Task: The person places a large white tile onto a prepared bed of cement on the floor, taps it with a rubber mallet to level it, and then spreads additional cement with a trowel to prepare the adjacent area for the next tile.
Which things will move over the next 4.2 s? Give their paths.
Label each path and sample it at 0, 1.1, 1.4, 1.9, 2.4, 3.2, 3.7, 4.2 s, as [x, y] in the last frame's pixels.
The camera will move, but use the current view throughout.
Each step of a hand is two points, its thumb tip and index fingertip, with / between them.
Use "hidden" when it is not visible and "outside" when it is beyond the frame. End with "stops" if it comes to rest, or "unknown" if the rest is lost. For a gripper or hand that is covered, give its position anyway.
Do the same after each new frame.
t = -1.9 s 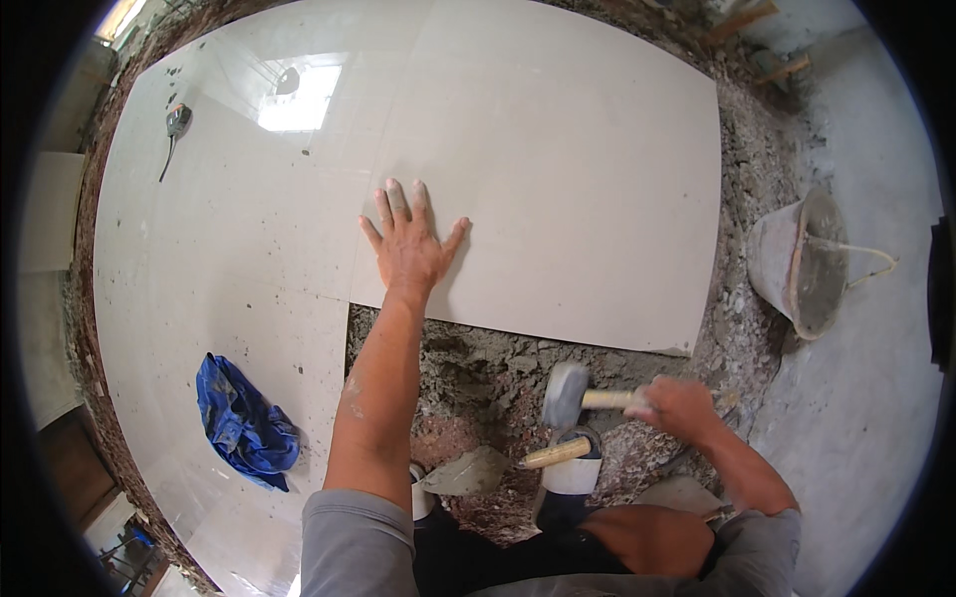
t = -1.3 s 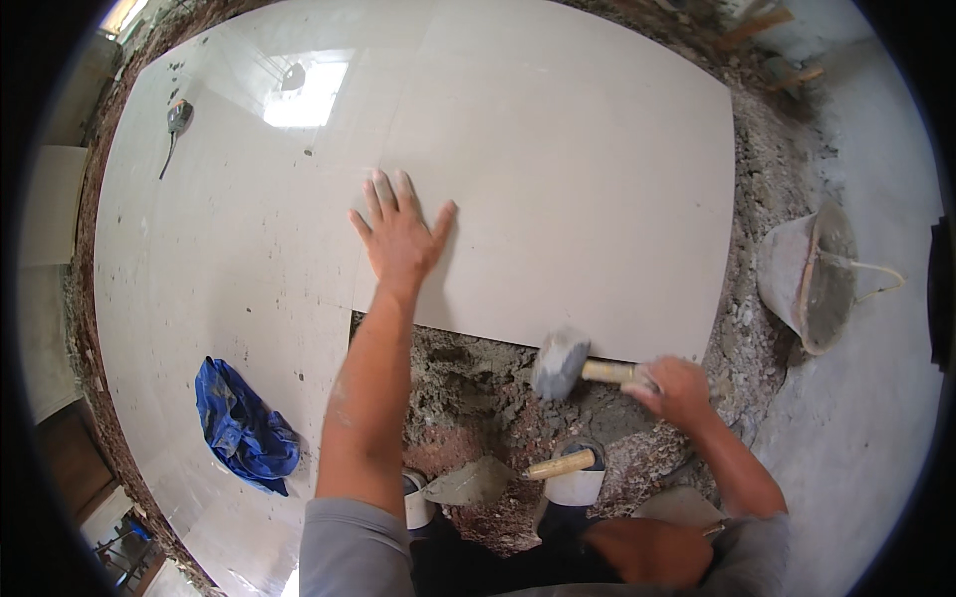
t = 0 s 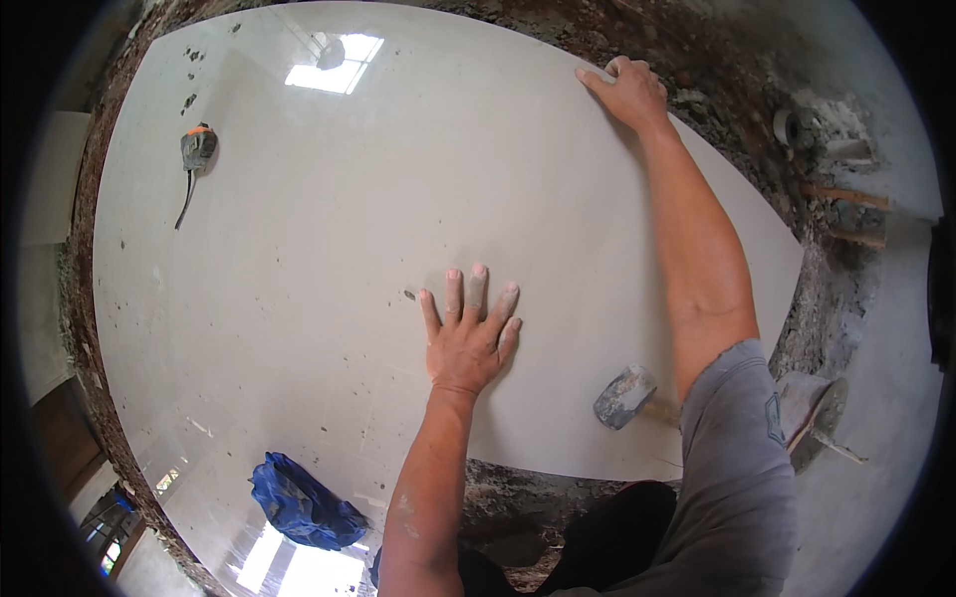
rubber mallet with wooden handle: [639, 401] [639, 410] [634, 417] [636, 418] [614, 424] [627, 501] [605, 530] [577, 487]
left hand: [515, 323]/[513, 288] [532, 351]/[489, 314] [512, 381]/[457, 362] [511, 399]/[451, 384] unknown
right hand: [580, 79]/[612, 68] [660, 442]/[679, 423] [640, 445]/[653, 423] [629, 442]/[639, 424] [613, 444]/[627, 428] [622, 493]/[635, 481] [607, 507]/[621, 491] [592, 473]/[605, 460]

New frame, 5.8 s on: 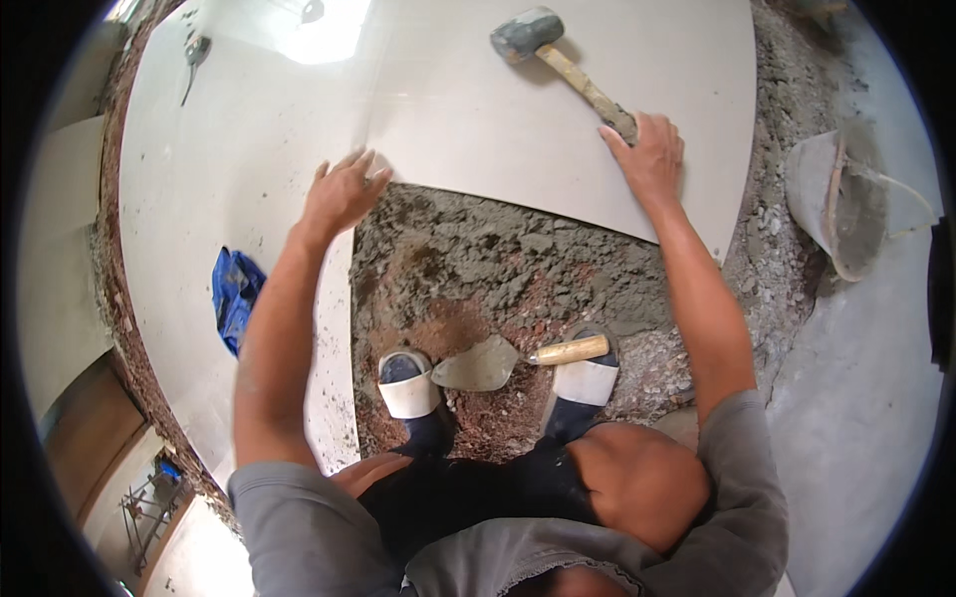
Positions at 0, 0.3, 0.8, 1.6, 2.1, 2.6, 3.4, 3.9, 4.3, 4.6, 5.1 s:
rubber mallet with wooden handle: [563, 66] [607, 123] stops
steel trowel with wooden handle: [496, 361] [489, 361] [466, 312] [378, 368] [421, 275] [513, 241] [686, 368] [714, 317] [594, 448] [600, 554] [607, 516]
left hand: [388, 173]/[367, 149] [262, 308]/[248, 293] [272, 315]/[252, 307] outside/[395, 571] [498, 543]/[490, 522] [499, 534]/[491, 511] [505, 533]/[499, 513] [507, 539]/[503, 516] [461, 528]/[455, 508] [348, 524]/[341, 503] [337, 595]/[326, 585]
right hand: [607, 127]/[636, 122] [566, 362]/[572, 338] [558, 349]/[572, 312] [413, 424]/[433, 409] [475, 331]/[509, 324] [569, 286]/[597, 271] [674, 381]/[680, 388] [680, 332]/[682, 340] [561, 484]/[570, 481] [556, 588]/[576, 578] [614, 542]/[625, 527]

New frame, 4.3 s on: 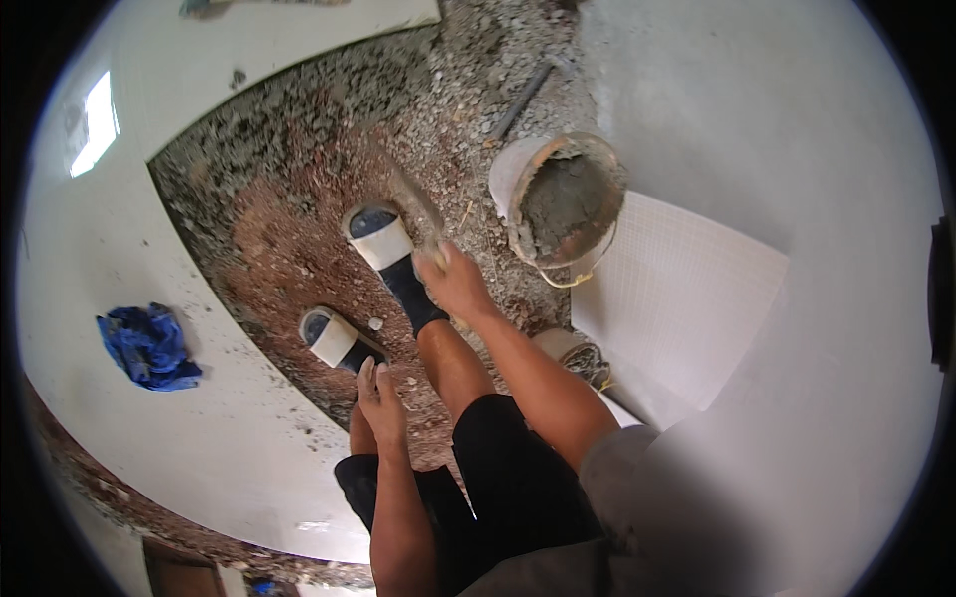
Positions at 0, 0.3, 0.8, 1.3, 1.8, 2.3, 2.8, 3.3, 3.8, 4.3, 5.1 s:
steel trowel with wooden handle: [420, 209] [527, 311] [518, 285] [558, 253] [539, 380] [424, 228] [445, 148] [445, 152] [412, 156] [368, 164] [667, 268]
faded orange mortar bucket: [559, 197] [559, 197] [559, 197] [559, 197] [538, 321] [265, 414] [321, 161] [342, 175] [313, 176] [286, 215] [331, 185]
left hand: [382, 368]/[372, 359] [308, 442]/[295, 431] [390, 537]/[380, 538] [418, 512]/[407, 509] [426, 441]/[435, 432] [364, 507]/[331, 456] [389, 259]/[386, 250] [324, 189]/[291, 185] [372, 477]/[202, 431] [244, 313]/[213, 304] [268, 314]/[269, 258]
right hand: [420, 260]/[436, 259] [520, 373]/[537, 355] [554, 308]/[553, 289] [601, 308]/[600, 290] [608, 435]/[609, 412] [447, 363]/[451, 361] [416, 194]/[411, 195] [422, 206]/[425, 201] [444, 224]/[425, 204] [372, 228]/[375, 223] [567, 295]/[557, 239]

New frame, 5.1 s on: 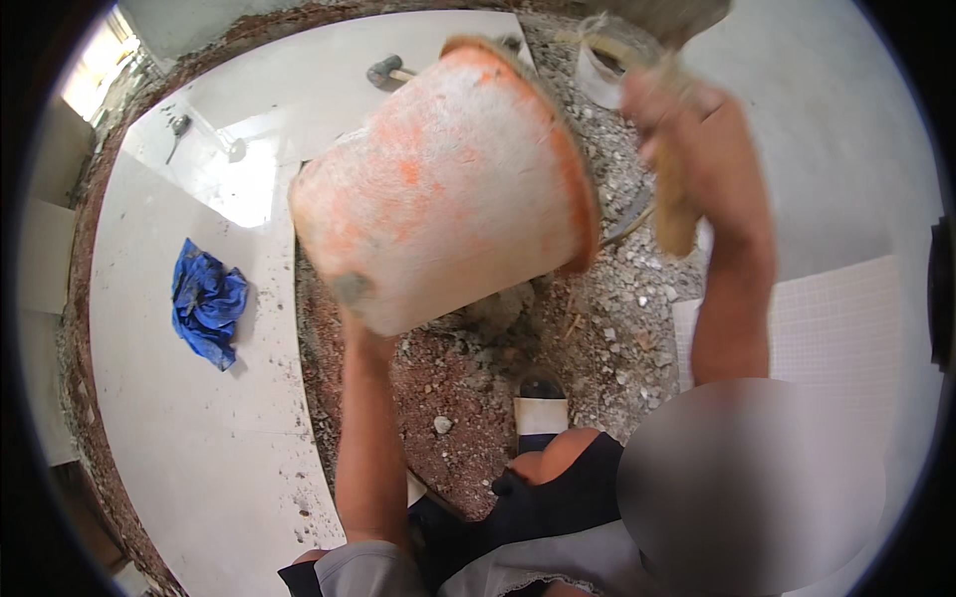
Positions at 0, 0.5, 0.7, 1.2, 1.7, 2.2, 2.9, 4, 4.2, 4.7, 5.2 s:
steel trowel with wooden handle: [675, 22] [707, 101] [734, 108] [619, 179] [510, 285] [508, 253] [495, 184] [549, 215] [547, 254] [541, 301] [548, 294]
faded orange mortar bucket: [448, 191] [679, 221] [677, 233] [669, 236] stops
left hand: [338, 264]/[367, 243] [595, 378]/[590, 362] [493, 361]/[480, 341] [341, 366]/[331, 356] [326, 371]/[317, 362] [301, 365]/[295, 356] [278, 354]/[275, 350] [250, 312]/[224, 310] [251, 309]/[225, 308] unknown
right hand: [633, 93]/[626, 105] [726, 163]/[741, 176] [742, 169]/[757, 177] [647, 261]/[658, 250] [550, 305]/[570, 303] [543, 293]/[569, 287] [536, 214]/[564, 216] [564, 237]/[585, 267] [553, 288]/[574, 311] [536, 347]/[553, 366] [542, 334]/[563, 351]

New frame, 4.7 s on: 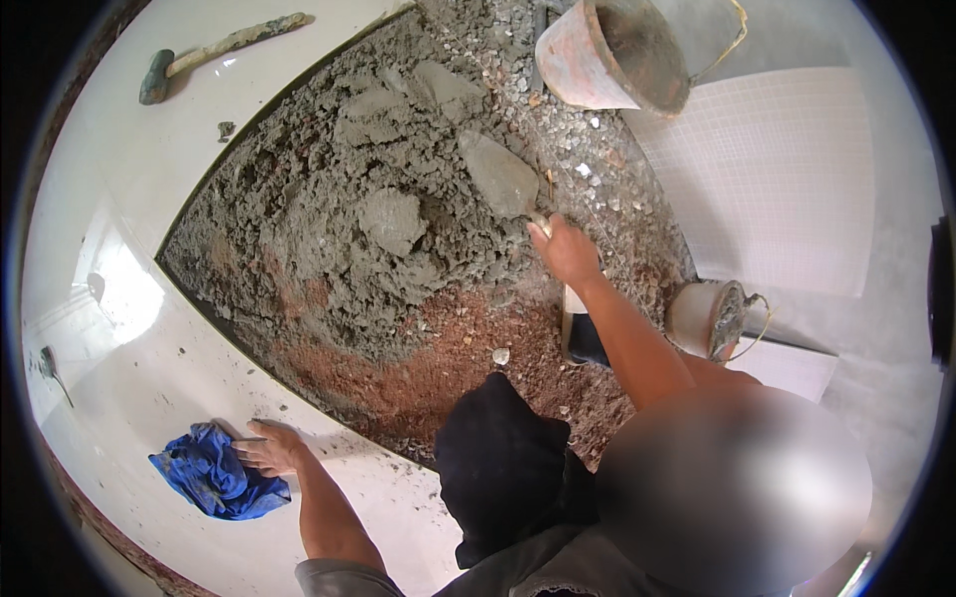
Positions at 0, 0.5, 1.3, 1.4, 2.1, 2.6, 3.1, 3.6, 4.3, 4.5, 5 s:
steel trowel with wooden handle: [503, 179] [515, 172] [438, 269] [453, 191] [345, 248] [406, 279] [311, 293] [236, 249] [278, 271] [230, 232] [272, 166]
right hand: [532, 230]/[554, 235] [541, 219]/[561, 219] [497, 309]/[511, 287] [506, 258]/[524, 237] [422, 305]/[423, 281] [423, 342]/[428, 335] [358, 305]/[375, 275] [267, 252]/[301, 224] [324, 291]/[351, 262] [268, 224]/[296, 200] [318, 164]/[344, 147]

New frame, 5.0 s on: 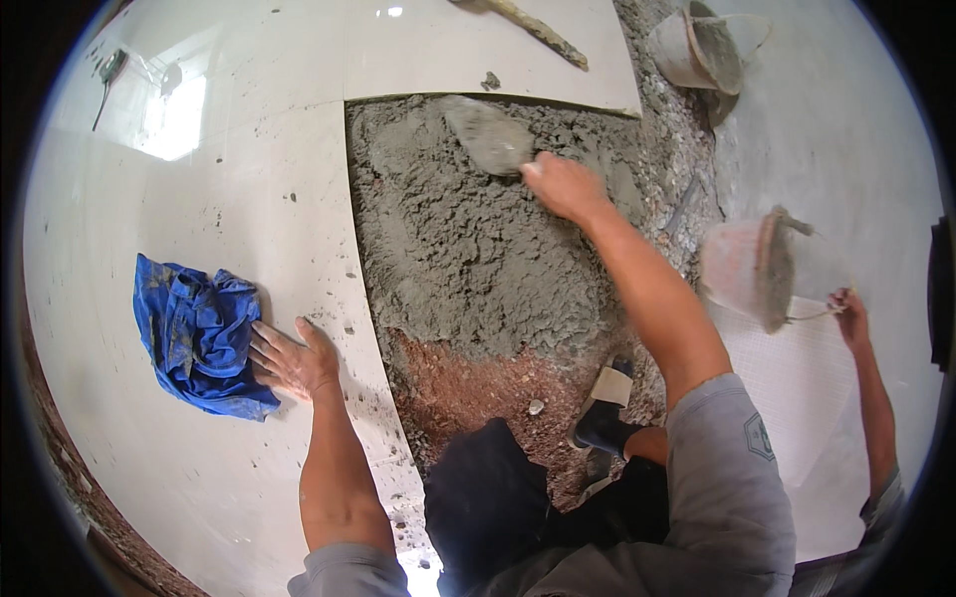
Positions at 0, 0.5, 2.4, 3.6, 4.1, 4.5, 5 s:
steel trowel with wooden handle: [494, 140] [534, 158] [465, 335] [497, 385] [557, 382] [714, 409] [700, 489]
right hand: [537, 174]/[552, 177] [578, 194]/[591, 200] [528, 342]/[527, 331] [543, 414]/[545, 398] [575, 423]/[577, 412] [693, 450]/[703, 438] [688, 522]/[693, 518]

